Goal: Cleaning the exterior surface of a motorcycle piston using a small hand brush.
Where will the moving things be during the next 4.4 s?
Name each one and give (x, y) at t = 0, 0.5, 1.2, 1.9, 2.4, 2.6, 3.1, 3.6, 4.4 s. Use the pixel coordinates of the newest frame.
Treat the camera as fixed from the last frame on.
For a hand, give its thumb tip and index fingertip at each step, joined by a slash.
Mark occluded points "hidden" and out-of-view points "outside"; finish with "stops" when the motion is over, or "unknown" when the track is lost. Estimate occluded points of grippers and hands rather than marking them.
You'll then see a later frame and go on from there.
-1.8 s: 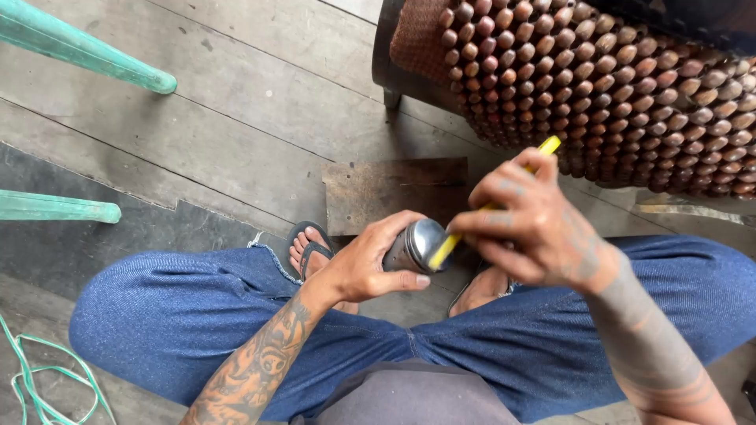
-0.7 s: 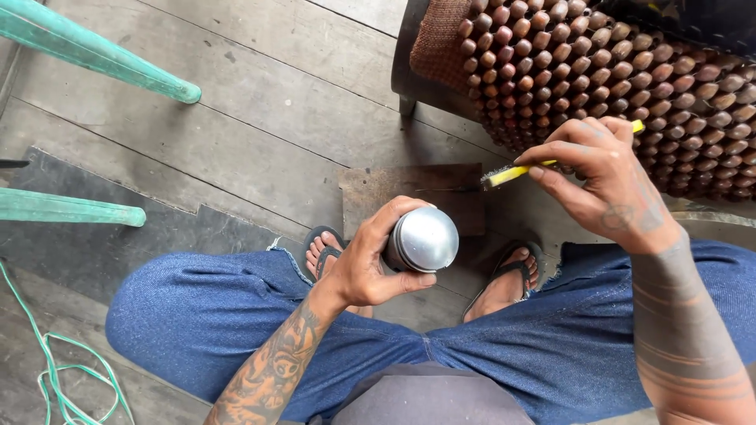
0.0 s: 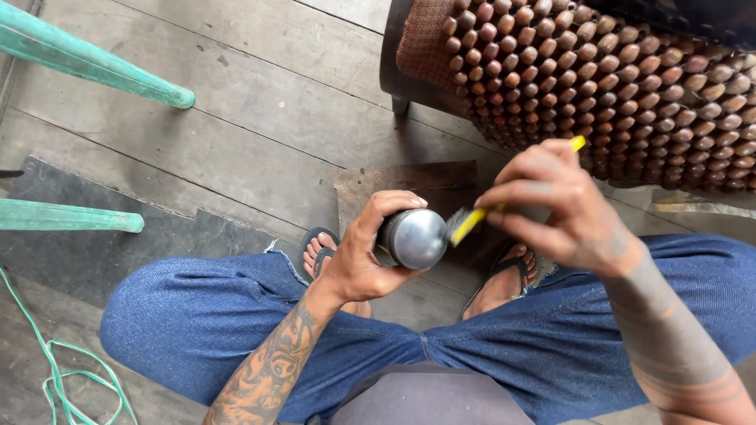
silver metal piston: (415, 238) (418, 240) (447, 230) (417, 234) (413, 242) (417, 245) (416, 247) (414, 249) (407, 244)
small yellow wire brush: (515, 192) (519, 197) (546, 186) (503, 187) (501, 204) (521, 183) (520, 181) (509, 189) (510, 195)
left hand: (425, 268)/(418, 205) (422, 263)/(422, 207) (450, 256)/(445, 202) (424, 257)/(417, 202) (418, 268)/(417, 210) (421, 272)/(422, 212) (420, 274)/(424, 216) (424, 279)/(424, 217) (421, 275)/(416, 213)
right hand: (495, 222)/(479, 212) (500, 229)/(485, 219) (529, 223)/(513, 211) (484, 231)/(464, 219) (481, 244)/(464, 233) (496, 221)/(482, 203) (493, 218)/(478, 204) (489, 223)/(472, 211) (488, 235)/(473, 220)

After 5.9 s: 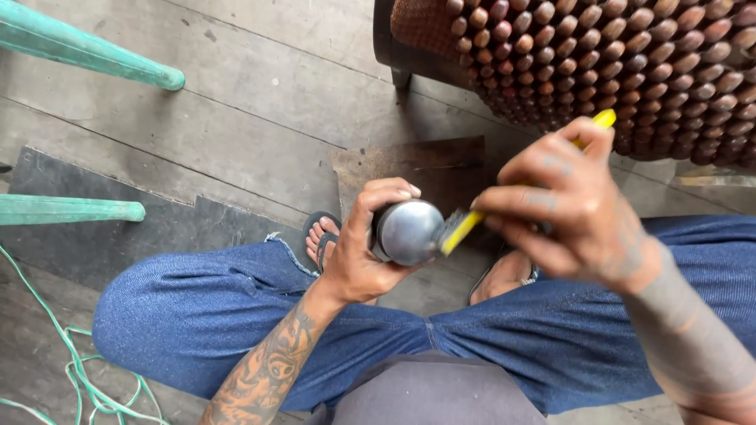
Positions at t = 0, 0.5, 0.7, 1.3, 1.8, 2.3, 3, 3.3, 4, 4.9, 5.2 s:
silver metal piston: (409, 233) (402, 229) (403, 230) (401, 226) (402, 224) (401, 221) stops
small yellow wire brush: (527, 182) (528, 183) (532, 187) (528, 183) (527, 179) (527, 182) (522, 190) (525, 186) (521, 187) (513, 198) (530, 179)
left hand: (433, 259)/(407, 195) (429, 257)/(397, 194) (432, 261)/(396, 193) (429, 257)/(393, 192) (432, 256)/(393, 191) (432, 251)/(389, 187) (431, 250)/(386, 190) stops
right hand: (497, 223)/(478, 209) (498, 224)/(477, 211) (495, 229)/(478, 218) (494, 227)/(474, 209) (488, 212)/(473, 199) (489, 214)/(476, 197) (488, 220)/(474, 201) (488, 215)/(477, 196) (481, 217)/(469, 204) (470, 226)/(458, 219) (486, 207)/(474, 193)

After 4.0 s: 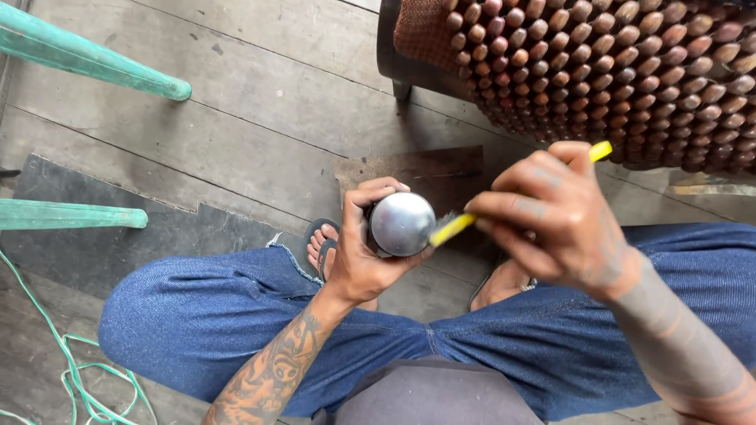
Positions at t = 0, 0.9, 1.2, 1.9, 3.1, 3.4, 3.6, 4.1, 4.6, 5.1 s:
small yellow wire brush: (520, 194) (512, 205) (529, 186) (518, 193) (510, 202) (519, 187) (510, 206) (518, 198) (523, 194) (523, 191)
left hand: (429, 251)/(388, 192) (427, 259)/(391, 196) (426, 256)/(388, 193) (429, 258)/(392, 195) (429, 264)/(402, 200) stops
right hand: (481, 223)/(469, 211) (470, 231)/(458, 225) (486, 213)/(474, 199) (479, 221)/(463, 209) (478, 236)/(462, 223) (488, 221)/(471, 206) (479, 240)/(463, 228) (486, 232)/(470, 222) (490, 227)/(473, 216) (494, 225)/(475, 211)

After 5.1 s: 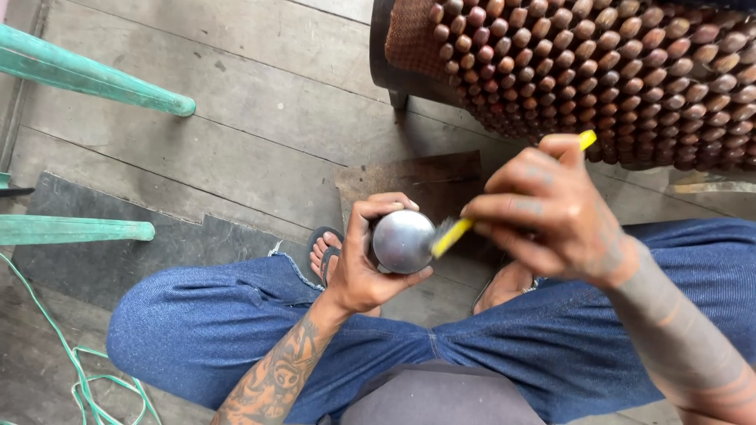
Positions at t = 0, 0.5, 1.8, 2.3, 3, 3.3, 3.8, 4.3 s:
silver metal piston: (404, 242) (404, 244) (401, 246) (399, 251) (395, 246) (398, 248) (410, 260) (410, 261)
small yellow wire brush: (513, 195) (513, 194) (552, 147) (540, 186) (495, 237) (497, 236) (515, 207) (517, 208)
left hand: (427, 274)/(398, 210) (427, 276)/(398, 211) (424, 278)/(396, 213) (425, 283)/(393, 217) (422, 278)/(389, 211) (422, 279)/(392, 213) (425, 287)/(420, 225) (430, 292)/(416, 225)
right hand: (486, 229)/(467, 217) (483, 229)/(468, 217) (505, 172)/(501, 159) (522, 214)/(505, 202) (471, 289)/(422, 239) (466, 289)/(423, 239) (504, 236)/(500, 220) (488, 241)/(487, 237)

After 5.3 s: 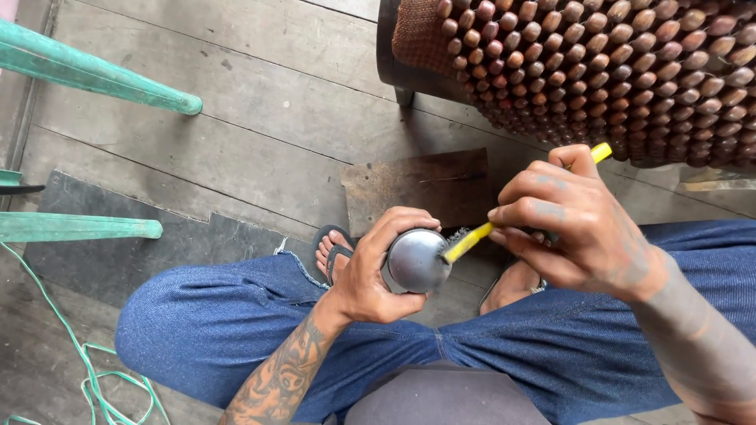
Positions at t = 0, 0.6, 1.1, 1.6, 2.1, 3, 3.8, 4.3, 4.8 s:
small yellow wire brush: (526, 203) (507, 233) (508, 224) (507, 221) (510, 218) (507, 234) (499, 237) stops
right hand: (496, 238)/(492, 226) (482, 270)/(476, 262) (484, 258)/(476, 254) (487, 254)/(479, 249) (487, 253)/(479, 251) (478, 269)/(478, 271) (475, 274)/(470, 269) stops

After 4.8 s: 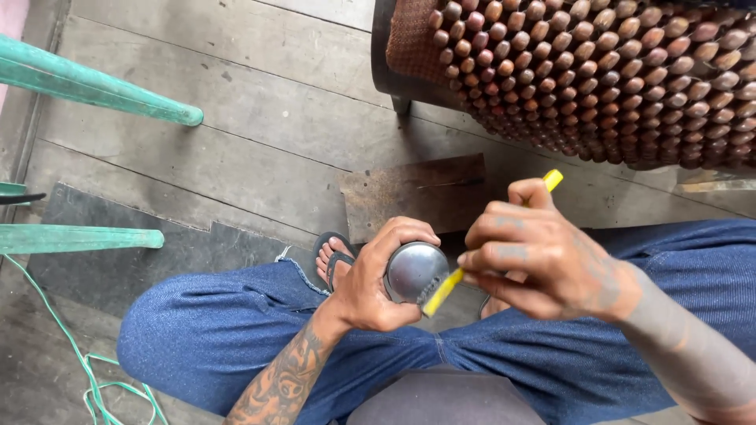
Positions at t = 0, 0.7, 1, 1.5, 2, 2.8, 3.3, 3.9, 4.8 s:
small yellow wire brush: (491, 242) (503, 229) (492, 241) (497, 237) (502, 239) (494, 244) (495, 244) (507, 225) (520, 218)
right hand: (473, 276)/(466, 275) (479, 263)/(474, 262) (473, 277)/(467, 273) (473, 272)/(469, 270) (475, 275)/(472, 272) (470, 280)/(463, 277) (472, 278)/(467, 277) (475, 258)/(473, 256) (488, 256)/(480, 246)

